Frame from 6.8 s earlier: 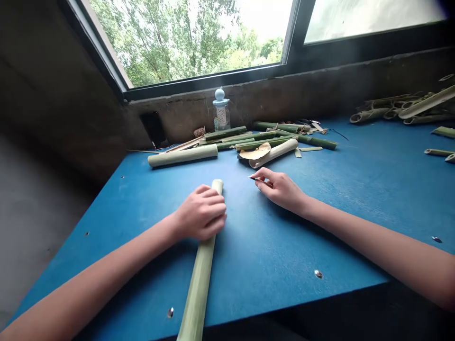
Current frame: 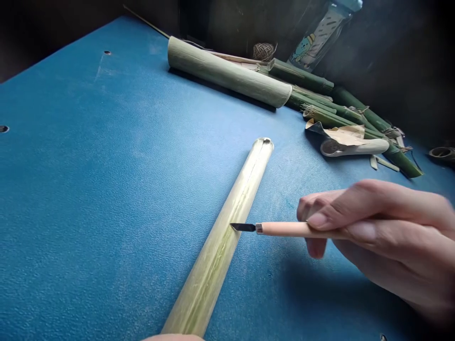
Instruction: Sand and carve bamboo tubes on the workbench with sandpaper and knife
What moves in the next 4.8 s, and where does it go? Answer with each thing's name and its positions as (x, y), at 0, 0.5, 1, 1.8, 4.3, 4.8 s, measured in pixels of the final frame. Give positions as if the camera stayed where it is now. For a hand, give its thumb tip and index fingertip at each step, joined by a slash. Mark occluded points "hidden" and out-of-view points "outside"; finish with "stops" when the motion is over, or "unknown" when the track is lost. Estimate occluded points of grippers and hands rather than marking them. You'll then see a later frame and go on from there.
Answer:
wooden-handled carving knife: (306, 229) (287, 240) (318, 142) (311, 139) stops
piece of sandpaper: (338, 135) (338, 135) (338, 135) hidden (231, 191) (258, 153)
right hand: (339, 222)/(334, 229) (321, 216)/(319, 230) (327, 145)/(316, 144) unknown

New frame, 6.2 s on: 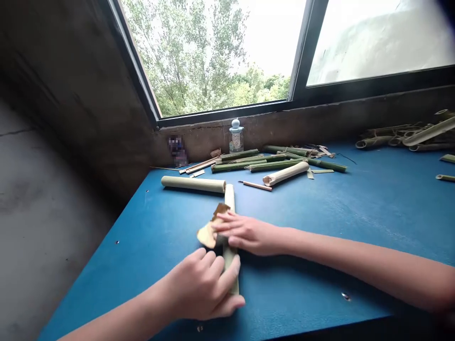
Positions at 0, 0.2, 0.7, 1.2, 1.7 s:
long pale green bamboo tube: (230, 242) (231, 237) (230, 242) (227, 243) (222, 236)
piece of sandpaper: (215, 227) (226, 196) (226, 200) (226, 214) (216, 243)
left hand: (242, 298)/(240, 262) (238, 302)/(242, 280) (233, 298)/(238, 280) (229, 299)/(230, 290) (231, 303)/(231, 278)
right hand: (229, 238)/(213, 232) (236, 215)/(222, 212) (239, 215)/(225, 212) (243, 227)/(223, 226) (241, 241)/(218, 240)

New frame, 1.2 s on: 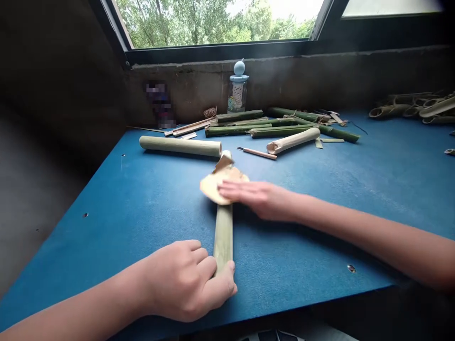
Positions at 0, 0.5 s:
long pale green bamboo tube: (225, 218) (219, 209)
piece of sandpaper: (223, 183) (211, 217)
left hand: (229, 282)/(229, 271) (232, 288)/(230, 258)
right hand: (244, 198)/(220, 197) (241, 214)/(214, 214)

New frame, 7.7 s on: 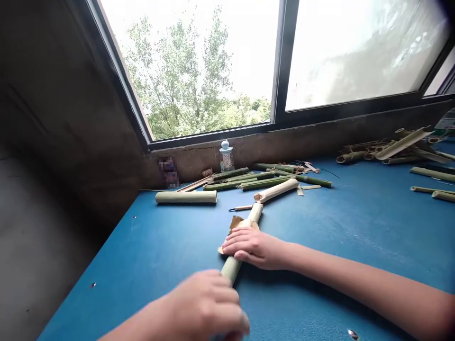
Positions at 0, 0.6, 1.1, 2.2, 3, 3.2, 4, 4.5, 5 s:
long pale green bamboo tube: hidden (239, 246) (233, 243) (234, 252) (222, 228) (219, 232) (229, 226) (224, 246) (232, 232)
piece of sandpaper: (237, 232) (253, 201) (250, 206) (251, 210) (262, 217) (262, 216) (264, 214) (268, 229) (270, 210)
right hand: (239, 245)/(227, 245) (246, 221)/(237, 222) (245, 225)/(234, 223) (245, 225)/(237, 227) (257, 223)/(257, 221) (260, 220)/(258, 220) (254, 202)/(258, 221) (252, 231)/(261, 228) (260, 195)/(267, 212)

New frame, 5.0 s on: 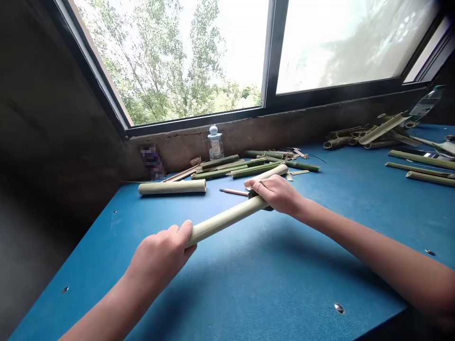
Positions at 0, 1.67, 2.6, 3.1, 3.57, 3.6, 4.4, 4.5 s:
long pale green bamboo tube: (220, 222) (211, 232) (210, 234) (211, 233) (229, 219) (228, 220) (223, 233) (222, 231)
wooden-handled carving knife: (236, 192) (236, 192) (236, 192) (236, 192) (148, 268) (156, 250) (228, 178) (228, 178)
piece of sandpaper: (260, 197) (252, 209) (251, 209) (260, 206) (269, 204) (270, 205) (250, 199) (252, 198)
left hand: (185, 236)/(184, 237) (139, 165)/(136, 168) (149, 156)/(148, 159) unknown
right hand: (250, 181)/(257, 200) (239, 206)/(253, 214) (239, 207)/(251, 216) (238, 208)/(251, 216) (254, 196)/(264, 203) (254, 196)/(264, 203) (247, 189)/(248, 201) (244, 192)/(241, 201)

